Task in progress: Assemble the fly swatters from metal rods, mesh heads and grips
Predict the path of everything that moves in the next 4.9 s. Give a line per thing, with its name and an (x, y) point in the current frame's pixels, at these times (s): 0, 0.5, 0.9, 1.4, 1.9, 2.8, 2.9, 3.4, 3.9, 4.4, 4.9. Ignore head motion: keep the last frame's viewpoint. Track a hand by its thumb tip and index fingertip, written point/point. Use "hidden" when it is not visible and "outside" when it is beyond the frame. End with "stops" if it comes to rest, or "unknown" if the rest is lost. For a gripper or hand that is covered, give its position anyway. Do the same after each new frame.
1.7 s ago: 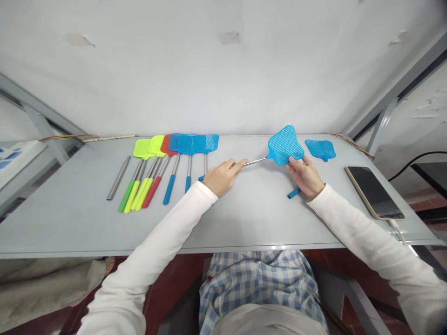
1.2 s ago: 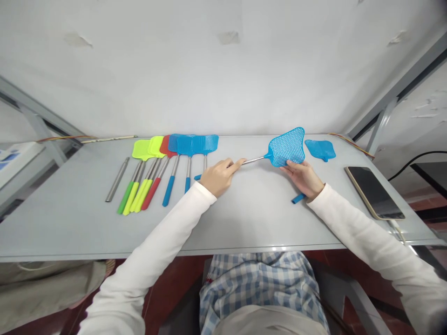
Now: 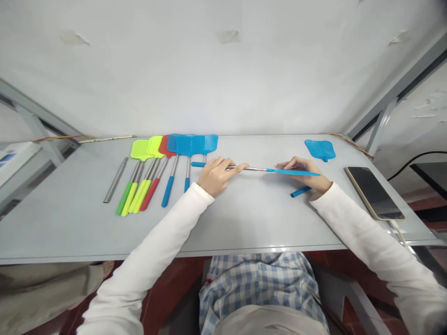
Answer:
blue mesh swatter head: (295, 172) (297, 167) (291, 162) (298, 156) (223, 145) stops
metal rod with blue grip: (229, 167) (231, 167) (230, 164) (231, 162) (222, 186) (216, 182) stops
telescopic metal rod: (115, 180) (115, 180) (115, 180) (115, 180) (115, 180) (115, 180) (112, 179) hidden (239, 159) stops
blue handle grip: (300, 192) (300, 192) (300, 192) (300, 192) (300, 192) (295, 185) (295, 186) (293, 174) (282, 164) (282, 166) (286, 159)
left hand: (226, 169)/(245, 165) (227, 168)/(246, 164) (229, 165)/(247, 160) (236, 162)/(249, 156) (226, 178)/(226, 162) (134, 173)/(126, 169) (128, 176)/(117, 179) (132, 150)/(132, 153) (243, 158)/(240, 156) (241, 160)/(238, 157) (242, 162)/(238, 159)
right hand: (284, 174)/(287, 171) (284, 173)/(282, 173) (279, 166)/(280, 162) (286, 162)/(287, 159) (298, 175)/(298, 177) (289, 180)/(290, 166) (288, 182)/(294, 170) (290, 171)/(290, 169) (279, 162)/(273, 159) (276, 166)/(275, 163) (287, 156)/(289, 146)

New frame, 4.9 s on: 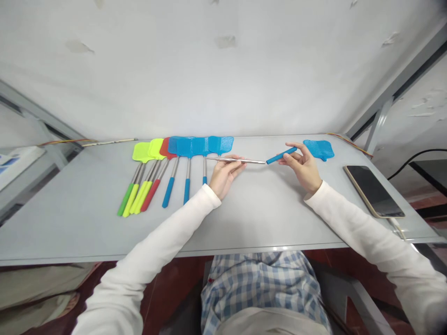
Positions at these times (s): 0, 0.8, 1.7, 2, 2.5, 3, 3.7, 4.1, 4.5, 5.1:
telescopic metal rod: (236, 160) (236, 163) (228, 156) (229, 157) (229, 154) (237, 152) (242, 160) stops
blue handle grip: (281, 155) (268, 169) (254, 171) (251, 169) (245, 175) (192, 163) (198, 164) stops
blue mesh swatter head: (320, 149) (320, 149) (307, 151) (304, 155) (307, 156) (311, 158) (288, 153) stops
left hand: (241, 161)/(237, 159) (254, 167)/(252, 163) (237, 152)/(238, 159) (236, 153)/(237, 158) (236, 149)/(236, 160) (236, 154)/(236, 152) (240, 164)/(240, 158) stops
right hand: (285, 155)/(287, 145) (270, 172)/(270, 167) (308, 155)/(310, 148) (298, 158)/(311, 149) (295, 160)/(320, 144) (302, 158)/(323, 146) (292, 149)/(289, 144) (292, 151)/(290, 146) stops

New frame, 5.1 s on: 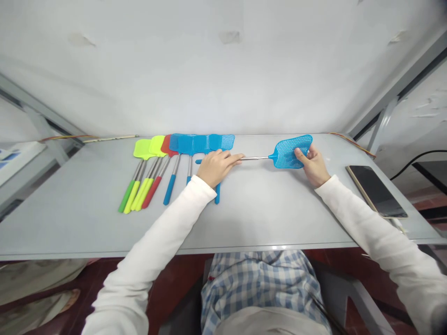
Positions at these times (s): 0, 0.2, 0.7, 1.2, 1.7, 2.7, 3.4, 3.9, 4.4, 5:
blue mesh swatter head: (225, 141) (225, 141) (225, 141) (225, 141) (225, 141) (225, 141) (225, 141) (190, 142) (174, 141) (178, 141)
metal rod with blue grip: (218, 194) (218, 194) (218, 194) (218, 194) (218, 194) (218, 194) (199, 186) (192, 183) (162, 184) (157, 181)
telescopic metal rod: (245, 158) (245, 158) (245, 162) (246, 162) (246, 163) (241, 164) (229, 166) (198, 167) (172, 168) (172, 165)
blue handle grip: (200, 161) (200, 161) (200, 162) (200, 165) (199, 167) (238, 193) (231, 195) (197, 191) (166, 194) (160, 190)
blue mesh swatter head: (292, 152) (291, 153) (291, 156) (291, 158) (291, 159) (244, 134) (227, 143) (197, 139) (181, 140) (188, 140)
bunch of colorful fly swatters: (165, 167) (165, 167) (165, 167) (165, 167) (165, 167) (165, 167) (165, 167) (156, 169) (148, 167) (135, 168)
left hand: (241, 162)/(242, 156) (241, 163)/(242, 157) (241, 164)/(243, 160) (243, 165)/(244, 160) (243, 165)/(246, 162) (242, 171)/(240, 154) (235, 182)/(236, 168) (204, 174)/(202, 162) (176, 175)/(178, 162) (179, 167)/(180, 151)
right hand: (296, 150)/(294, 146) (295, 151)/(293, 147) (291, 156)/(290, 151) (285, 159)/(283, 154) (285, 160)/(283, 154) (312, 139)/(301, 144) (301, 147)/(296, 151) (295, 151)/(294, 154) (293, 155)/(292, 156) (287, 161)/(284, 163)

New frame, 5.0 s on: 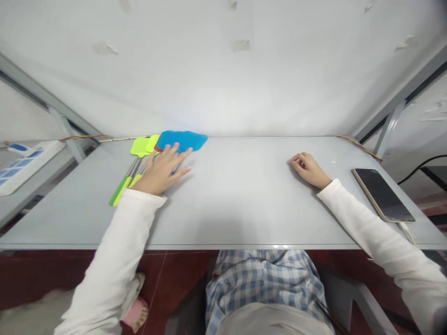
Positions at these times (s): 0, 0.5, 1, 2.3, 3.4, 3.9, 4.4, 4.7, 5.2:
telescopic metal rod: (181, 165) (181, 162) (181, 162) (243, 163) (263, 149) (266, 159) (266, 146) (262, 145) (260, 144)
blue handle grip: (170, 188) (165, 185) (165, 185) (210, 169) (206, 154) (217, 159) hidden hidden hidden
blue mesh swatter head: (193, 141) (193, 141) (193, 141) (275, 152) (328, 140) (338, 157) (371, 136) (362, 139) (367, 135)
left hand: (188, 166)/(189, 152) (245, 171)/(245, 158) (244, 170)/(244, 158) (246, 164)/(247, 161) (244, 153)/(245, 151) (254, 161)/(254, 160) (219, 152)/(222, 150) (218, 151)/(216, 148) (212, 150)/(201, 153)
right hand: (292, 162)/(288, 164) (283, 163)/(278, 158) (283, 164)/(278, 158) (280, 167)/(269, 156) (301, 145)/(296, 146) (275, 162)/(278, 161) (309, 142)/(309, 147) (307, 143)/(308, 144) (317, 141)/(311, 140)

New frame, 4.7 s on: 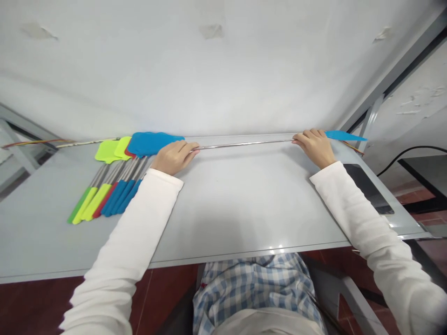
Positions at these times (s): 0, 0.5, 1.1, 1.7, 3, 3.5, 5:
telescopic metal rod: (246, 144) (244, 144) (243, 152) (239, 148) (228, 157) (245, 164) (243, 146)
blue handle grip: hidden hidden (167, 157) hidden (180, 169) (197, 172) hidden
blue mesh swatter head: (345, 136) (350, 131) (318, 145) (308, 136) (269, 146) (291, 151) (361, 126)
left hand: (198, 153)/(197, 150) (191, 152)/(180, 155) (219, 157)/(203, 161) (209, 155)/(193, 157) (232, 160)/(217, 164) (246, 168)/(233, 169) (194, 156)/(177, 160)
right hand: (293, 141)/(294, 141) (303, 137)/(297, 137) (274, 152)/(265, 145) (281, 149)/(270, 135) (276, 151)/(284, 128) (259, 162)/(258, 163) (295, 138)/(297, 141)

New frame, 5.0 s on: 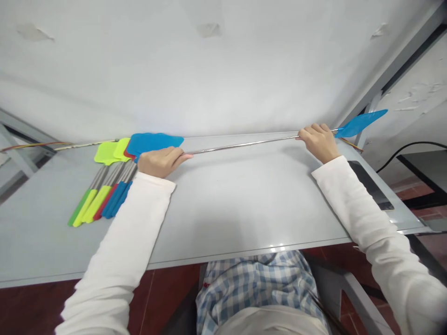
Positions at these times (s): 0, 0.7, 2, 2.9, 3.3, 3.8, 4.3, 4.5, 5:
telescopic metal rod: (243, 144) (244, 143) (244, 155) (230, 155) (229, 163) (221, 136) (257, 166) (263, 160) (300, 159)
blue handle grip: hidden hidden (179, 164) (160, 161) (182, 169) (208, 156) (247, 192) (259, 187) (304, 182)
blue mesh swatter head: (360, 123) (369, 120) (314, 144) (296, 146) (274, 156) (245, 87) (264, 135) (266, 129) (295, 137)
left hand: (194, 155)/(177, 160) (179, 153)/(164, 157) (223, 160)/(214, 163) (209, 158)/(199, 162) (231, 166)/(220, 169) (221, 150)/(222, 149) (259, 179)/(263, 162) (251, 174)/(256, 164) (154, 148)/(156, 160)
right hand: (295, 135)/(297, 139) (302, 133)/(305, 136) (264, 155)/(268, 156) (283, 151)/(281, 148) (262, 163)/(259, 156) (279, 142)/(273, 139) (249, 165)/(258, 163) (260, 163)/(265, 159) (298, 160)/(296, 156)

